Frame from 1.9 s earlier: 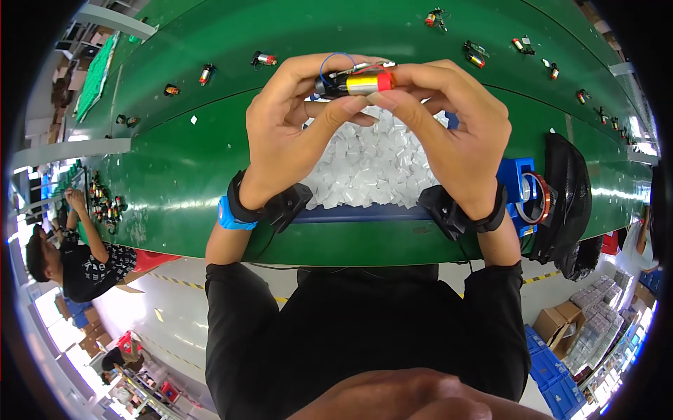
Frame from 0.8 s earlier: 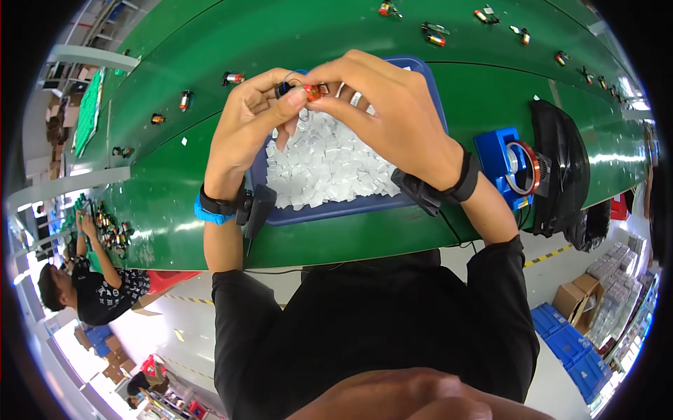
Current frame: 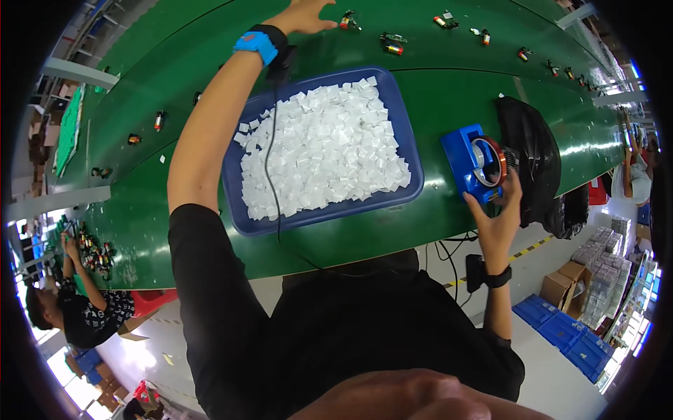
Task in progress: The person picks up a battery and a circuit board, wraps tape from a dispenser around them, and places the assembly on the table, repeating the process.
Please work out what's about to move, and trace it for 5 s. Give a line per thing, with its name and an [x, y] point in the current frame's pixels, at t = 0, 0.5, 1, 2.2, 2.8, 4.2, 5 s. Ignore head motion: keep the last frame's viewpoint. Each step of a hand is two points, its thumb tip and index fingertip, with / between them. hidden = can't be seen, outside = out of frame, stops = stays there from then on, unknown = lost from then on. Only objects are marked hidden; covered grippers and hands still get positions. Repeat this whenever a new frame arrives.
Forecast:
red-tipped battery with circuit board: [233, 89] [210, 80] stops
red-tipped battery with circuit board: [348, 21] [353, 30] [347, 68] [164, 97] [227, 65] [252, 71] [243, 92]
blue tape dispenser: [474, 163] [472, 166] [584, 143] [562, 141] stops
left hand: [337, 23]/[333, 2] [348, 25]/[345, 19] [280, 52]/[280, 58] [263, 93]/[252, 85] [276, 99]/[289, 96] [286, 96]/[283, 96] [276, 100]/[263, 90]
right hand: [471, 193]/[511, 168] [467, 196]/[494, 182] [576, 158]/[587, 159] [301, 81]/[297, 73] [308, 93]/[303, 83] [304, 95]/[302, 74] [299, 116]/[292, 95]

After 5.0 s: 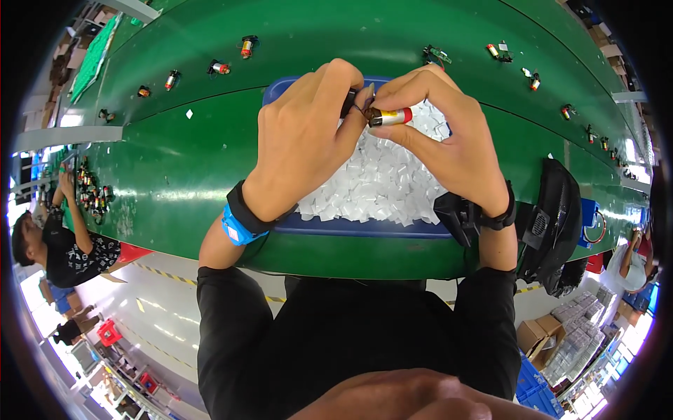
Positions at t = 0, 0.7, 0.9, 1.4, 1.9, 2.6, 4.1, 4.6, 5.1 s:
red-tipped battery with circuit board: [383, 115] [390, 120] [380, 127] [381, 128] [368, 122] [372, 104] [379, 94] [374, 88] [370, 52]
left hand: [359, 98]/[351, 84] [372, 110]/[380, 122] [368, 100]/[381, 115] [346, 76]/[364, 84] [359, 91]/[375, 113] [366, 112]/[379, 93] [376, 116]/[382, 73] [377, 103]/[377, 67] [368, 51]/[369, 63]
right hand: [384, 130]/[388, 106] [407, 127]/[412, 115] [396, 138]/[402, 122] [395, 136]/[401, 123] [392, 133]/[391, 121] [399, 119]/[397, 110] [391, 115]/[392, 88] [392, 105]/[389, 97] [420, 99]/[429, 41]

